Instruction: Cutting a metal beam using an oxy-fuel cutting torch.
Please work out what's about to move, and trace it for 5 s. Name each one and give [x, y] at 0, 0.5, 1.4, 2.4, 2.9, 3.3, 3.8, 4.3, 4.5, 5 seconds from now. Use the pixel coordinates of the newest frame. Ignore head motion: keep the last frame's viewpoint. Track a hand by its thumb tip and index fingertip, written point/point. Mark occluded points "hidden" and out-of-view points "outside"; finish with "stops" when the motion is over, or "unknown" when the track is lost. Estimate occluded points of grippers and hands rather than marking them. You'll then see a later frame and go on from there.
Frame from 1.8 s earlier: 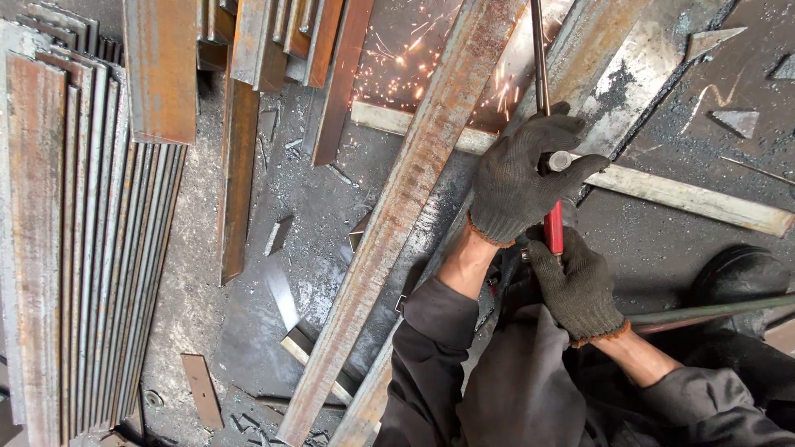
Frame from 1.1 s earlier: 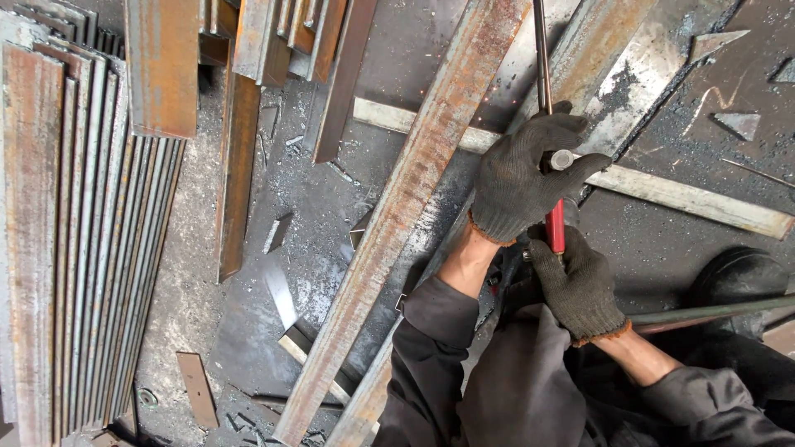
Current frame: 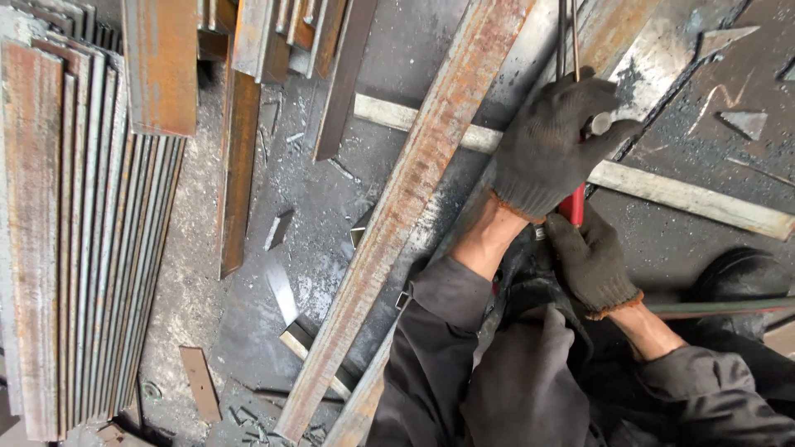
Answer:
red-handled oxy-fuel cutting torch: [575, 155] [572, 151] [602, 179] [596, 177] [596, 177] [596, 176] [593, 177] [613, 186] [606, 180] [596, 159]
grey, rust-streaked angle iron beam: [528, 99] [528, 99] [528, 99] [528, 99] [528, 99] [528, 99] [528, 99] [528, 99] [528, 99] [512, 146]
left hand: [627, 134]/[604, 104] [623, 134]/[603, 103] [658, 167]/[654, 132] [652, 173]/[637, 141] [652, 171]/[633, 134] [652, 170]/[636, 141] [648, 169]/[628, 136] [694, 175]/[683, 135] [680, 190]/[690, 149] [497, 196]/[456, 161]
right hand: [551, 218]/[548, 222] [551, 216]/[540, 225] [569, 246]/[565, 252] [565, 249]/[561, 240] [565, 246]/[562, 238] [564, 245]/[562, 242] [561, 246]/[559, 243] [573, 257]/[560, 252] [569, 257]/[559, 263] [581, 259]/[566, 239]

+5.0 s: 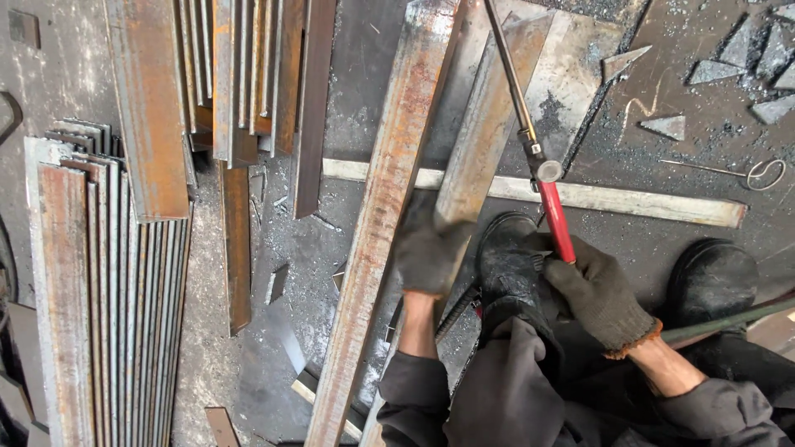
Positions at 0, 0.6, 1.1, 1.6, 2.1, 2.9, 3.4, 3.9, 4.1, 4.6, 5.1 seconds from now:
red-handled oxy-fuel cutting torch: [544, 171] [651, 175] [655, 178] [658, 181] [638, 171] [635, 169] stops
grey, rust-streaked angle iron beam: [470, 171] [507, 153] [502, 155] [507, 174] stops
left hand: [464, 217]/[424, 192] [520, 203]/[494, 203] [519, 224]/[492, 207] [665, 238]/[638, 176] [646, 191]/[636, 163] [642, 193]/[631, 162] [639, 193]/[628, 164] stops
right hand: [548, 263]/[536, 246] [662, 277]/[647, 234] unknown

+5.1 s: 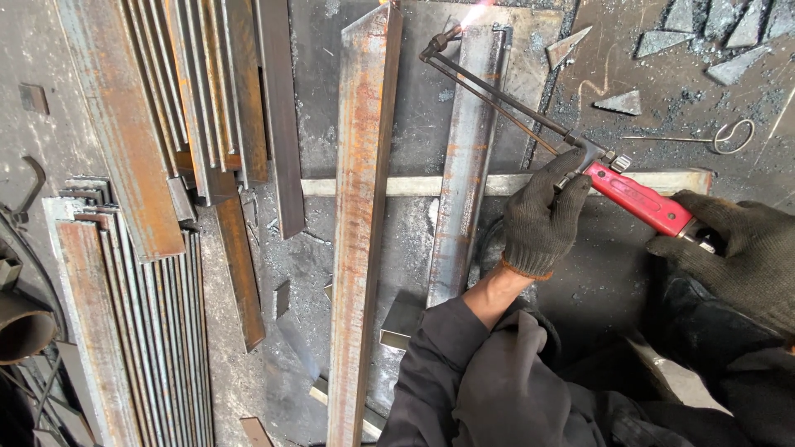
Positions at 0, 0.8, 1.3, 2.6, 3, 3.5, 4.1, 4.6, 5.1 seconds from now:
left hand: [586, 181]/[574, 152] [585, 184]/[573, 155] [584, 185]/[569, 154] [588, 191]/[573, 160] [587, 193]/[575, 161] [590, 194]/[577, 160] [594, 195]/[582, 160] stops
right hand: [649, 256]/[676, 207] [647, 255]/[677, 206] [646, 256]/[675, 207] [649, 261]/[672, 213] [651, 263]/[671, 217] [649, 261]/[666, 220] [653, 263]/[673, 216] [651, 264]/[670, 227] [656, 264]/[675, 226]

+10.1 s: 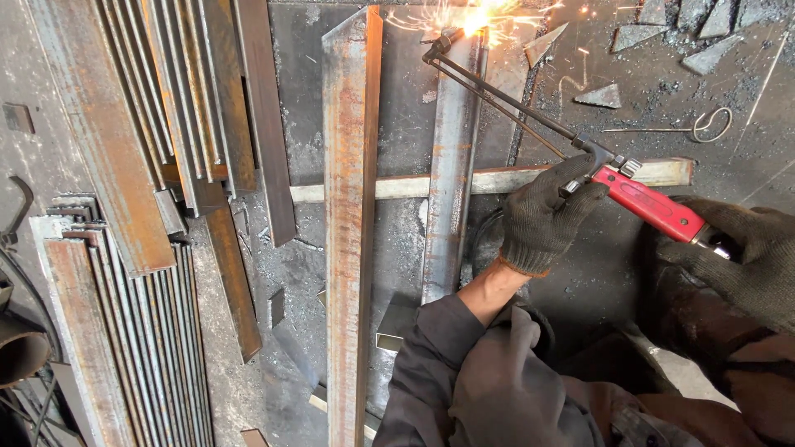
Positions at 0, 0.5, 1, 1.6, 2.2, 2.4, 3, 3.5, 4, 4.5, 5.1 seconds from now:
right hand: [657, 256]/[671, 209] [656, 258]/[668, 223] [656, 257]/[662, 228] [660, 262]/[671, 218] [671, 265]/[689, 217] [662, 265]/[679, 217] [659, 261]/[675, 222] [661, 261]/[675, 220] [672, 263]/[679, 216] [676, 263]/[685, 222] [675, 264]/[686, 222]

